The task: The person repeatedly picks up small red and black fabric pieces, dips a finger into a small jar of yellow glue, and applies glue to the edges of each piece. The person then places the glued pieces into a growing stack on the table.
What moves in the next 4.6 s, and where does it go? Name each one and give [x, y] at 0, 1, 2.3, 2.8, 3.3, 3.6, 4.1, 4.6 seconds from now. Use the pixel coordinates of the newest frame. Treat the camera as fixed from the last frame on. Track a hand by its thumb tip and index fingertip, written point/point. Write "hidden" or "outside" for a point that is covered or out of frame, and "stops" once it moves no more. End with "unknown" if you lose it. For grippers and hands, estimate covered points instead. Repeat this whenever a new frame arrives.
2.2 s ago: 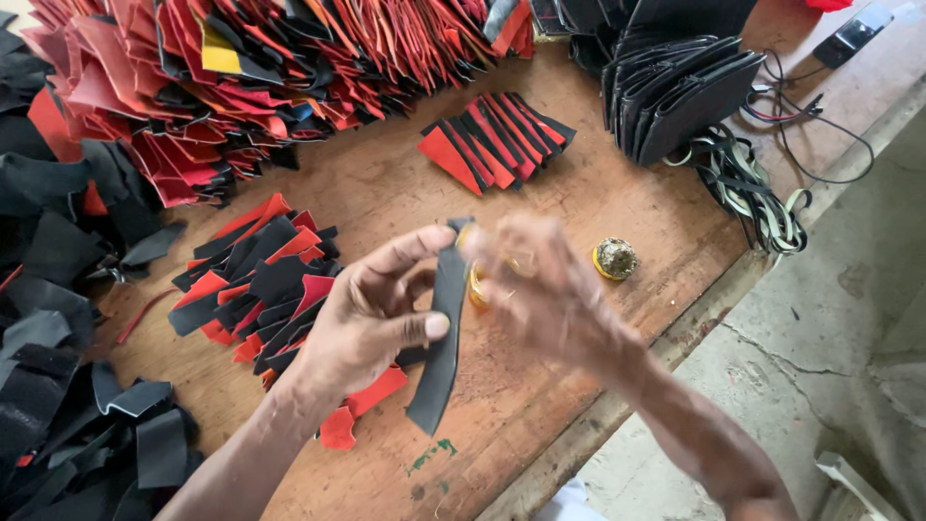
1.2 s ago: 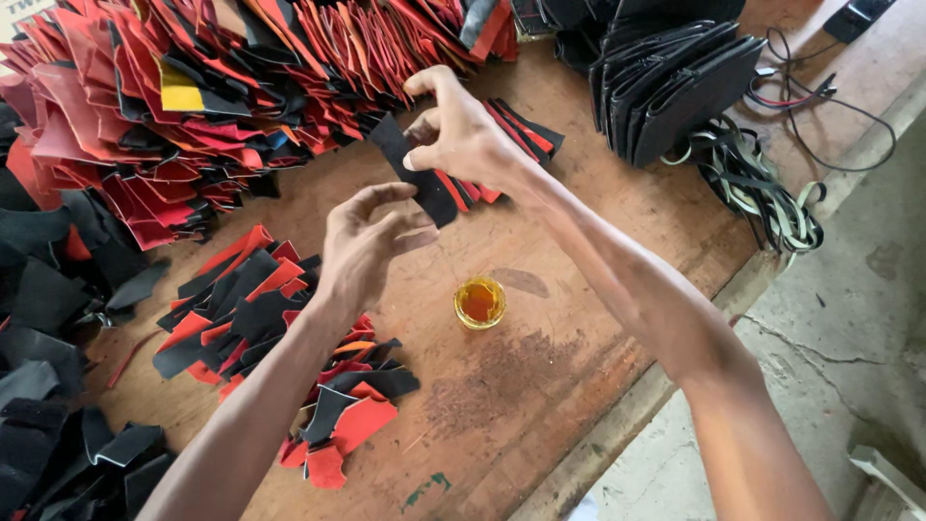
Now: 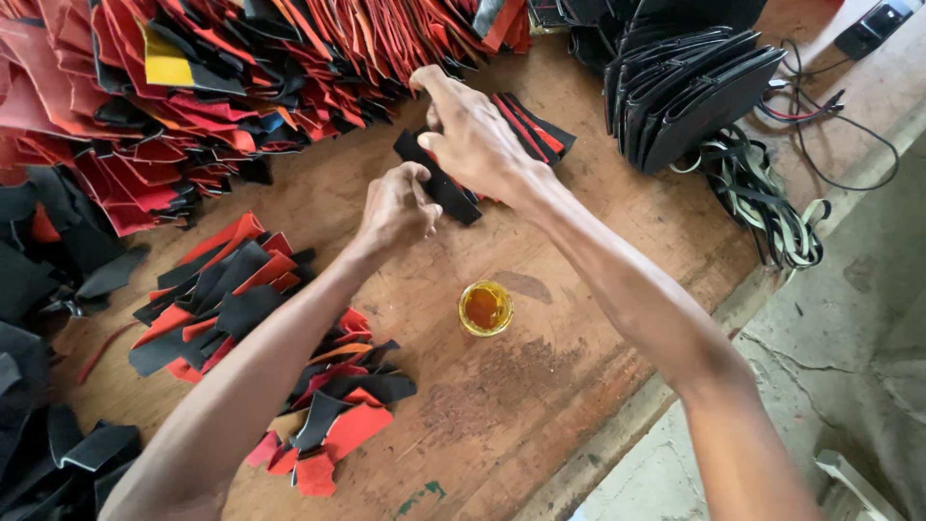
wide red fabric piece: [354, 428] [354, 428] [358, 451] [354, 457] [419, 409] [406, 324] [416, 295] [416, 308]
left hand: [437, 208]/[427, 176] [319, 477]/[340, 438] [335, 518]/[323, 494] outside/[295, 512] [359, 474]/[381, 448] [388, 401]/[385, 329] [411, 345]/[410, 285] [407, 362]/[418, 280]
right hand: [419, 140]/[412, 80] [511, 384]/[484, 333] [363, 477]/[329, 429] [372, 453]/[342, 400] [468, 428]/[433, 368] [520, 373]/[491, 329] [531, 369]/[506, 330] [481, 396]/[495, 264]

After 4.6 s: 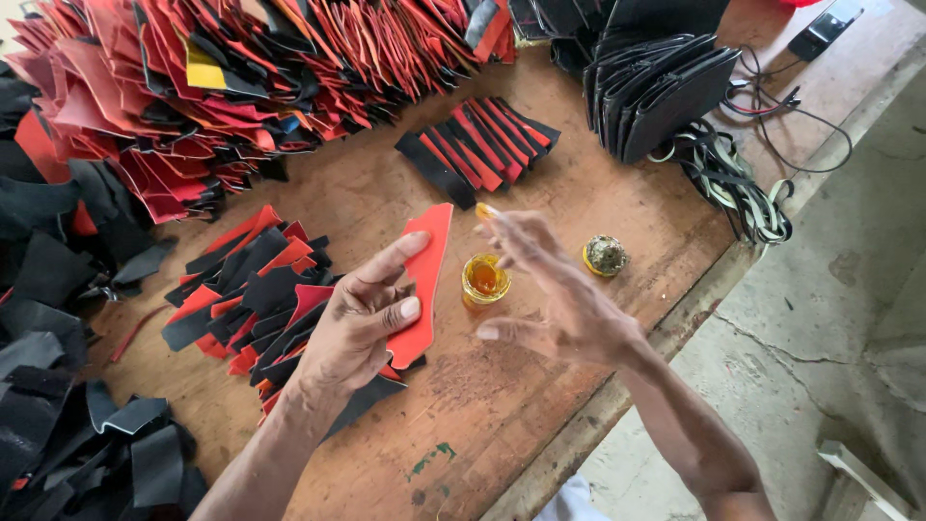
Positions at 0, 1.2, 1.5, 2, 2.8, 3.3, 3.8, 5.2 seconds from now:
wide red fabric piece: [420, 282] [400, 253] [388, 244] [389, 247] [410, 257] [468, 366] [429, 379] [429, 168]
left hand: [414, 308]/[422, 241] [404, 304]/[395, 207] [396, 295]/[379, 197] [393, 296]/[376, 199] [410, 307]/[396, 210] [445, 389]/[451, 352] [427, 378]/[384, 385] [429, 197]/[422, 177]
right hand: [480, 333]/[488, 211] [453, 363]/[436, 320] [442, 386]/[411, 344] [443, 385]/[412, 334] [459, 334]/[418, 299] [478, 308]/[412, 295] [464, 339]/[409, 291] [409, 135]/[360, 86]

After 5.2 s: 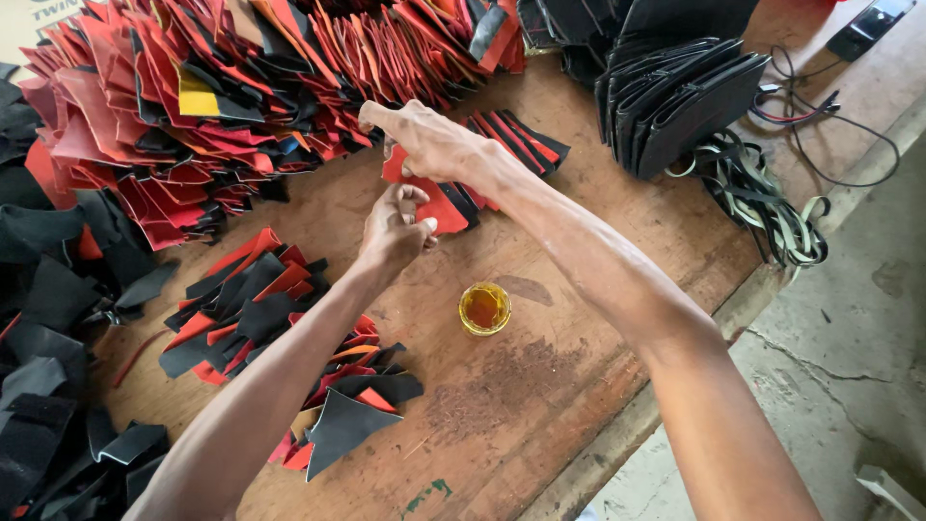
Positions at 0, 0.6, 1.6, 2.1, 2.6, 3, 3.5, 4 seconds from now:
wide red fabric piece: [428, 195] [430, 196] [436, 199] [436, 208] [414, 231] stops
black triangular fabric piece: [346, 427] [346, 427] [346, 427] [346, 427] [357, 432] [366, 436] [362, 468] [382, 351]
left hand: [431, 222]/[424, 200] [439, 213]/[425, 174] [449, 225]/[419, 184] [439, 226]/[417, 187] [375, 425]/[393, 405] [320, 461]/[343, 423] [343, 492]/[338, 475] [369, 376]/[367, 330]
right hand: [407, 163]/[354, 116] [406, 169]/[363, 127] [478, 199]/[479, 145] [565, 221]/[549, 209] [546, 358]/[520, 310] [513, 385]/[489, 339] [516, 359]/[488, 326] [537, 383]/[559, 325]

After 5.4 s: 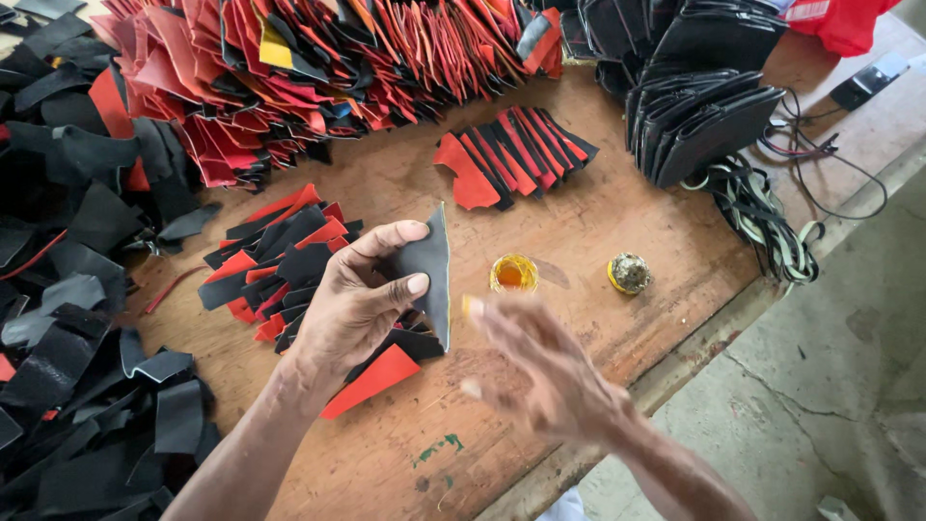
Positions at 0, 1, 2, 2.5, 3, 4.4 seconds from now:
black triangular fabric piece: [427, 272] [435, 219] [447, 184] stops
tapered red fabric strip: [373, 381] [373, 381] [373, 381] [410, 382] [405, 376] [446, 290]
left hand: [417, 281]/[419, 235] [421, 234]/[431, 218] [450, 217]/[467, 196] [380, 405]/[404, 362] [382, 393]/[397, 366] [435, 299]/[432, 244]
right hand: [465, 388]/[457, 328] [560, 220]/[597, 165] [544, 251]/[549, 206] [535, 337]/[515, 291] [542, 321]/[523, 293] [476, 388]/[461, 328]

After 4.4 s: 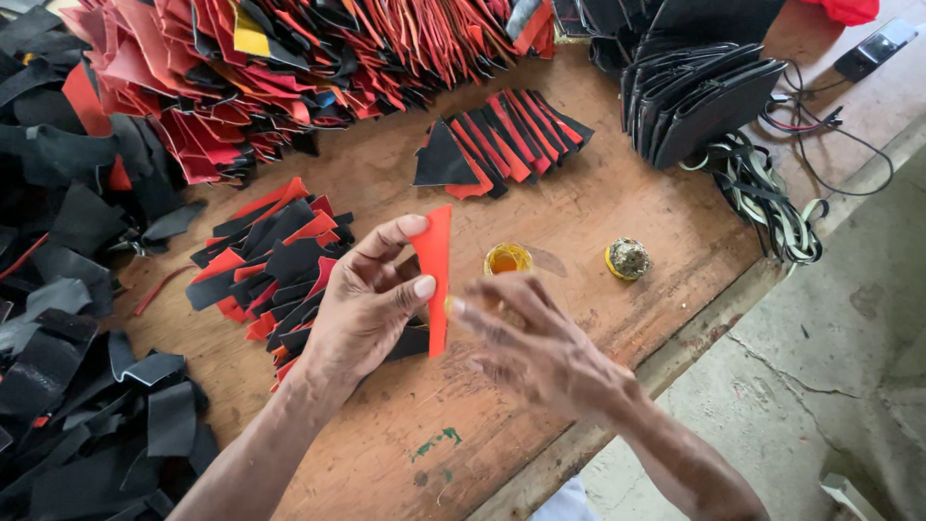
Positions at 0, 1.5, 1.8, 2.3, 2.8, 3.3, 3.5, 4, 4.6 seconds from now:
tapered red fabric strip: [435, 275] [433, 206] [450, 154] [463, 153] [447, 163] stops
tapered black fabric strip: [409, 342] [409, 342] [409, 342] [409, 342] [409, 342] [409, 342] [409, 342] [409, 342] [427, 364]
bunch of red and black fabric pieces: [282, 275] [282, 275] [282, 275] [282, 275] [282, 275] [297, 309] [295, 312] [288, 352] [268, 322]
left hand: [425, 285]/[420, 228] [415, 246]/[424, 234] [434, 188]/[442, 176] [448, 180]/[456, 168] [381, 175]/[391, 168] [344, 224]/[331, 210] [340, 227]/[324, 217] [327, 250]/[319, 230] [394, 398]/[417, 354]
right hand: [470, 373]/[452, 313] [557, 235]/[594, 182] [564, 238]/[593, 191] [561, 238]/[587, 189] [558, 282]/[599, 245] [391, 347]/[400, 255] [394, 347]/[393, 255] [412, 370]/[395, 282] [530, 319]/[517, 275]

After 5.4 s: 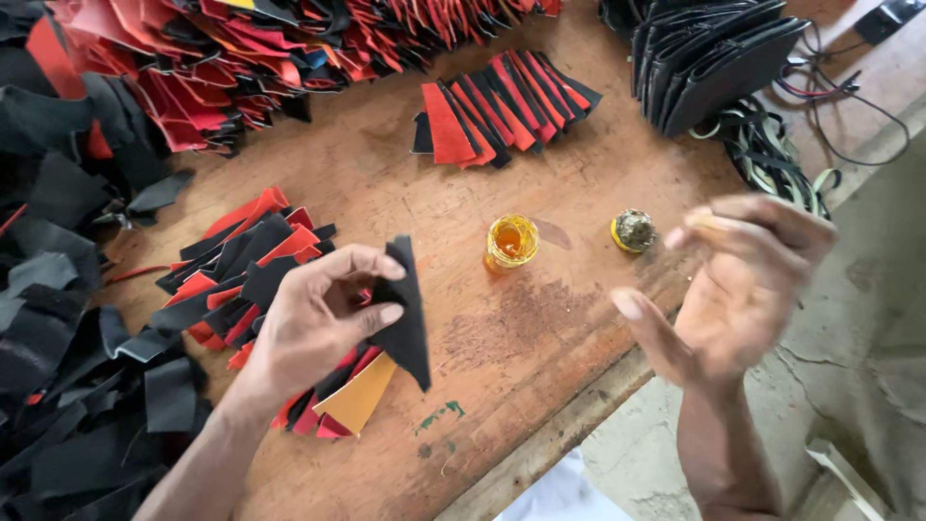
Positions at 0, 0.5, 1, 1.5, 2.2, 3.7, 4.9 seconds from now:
tapered black fabric strip: [405, 313] [436, 312] [425, 292] [399, 273] [408, 283] [454, 136] [438, 132]
left hand: [402, 313]/[401, 279] [431, 302]/[442, 256] [412, 302]/[422, 233] [383, 284]/[387, 215] [398, 296]/[406, 227] [428, 137]/[447, 127] [376, 398]/[404, 344]
right hand: [582, 292]/[655, 229] [475, 352]/[476, 229] [460, 366]/[446, 268] [446, 379]/[428, 309] [468, 310]/[421, 301] [559, 223]/[576, 174] [482, 310]/[490, 221]

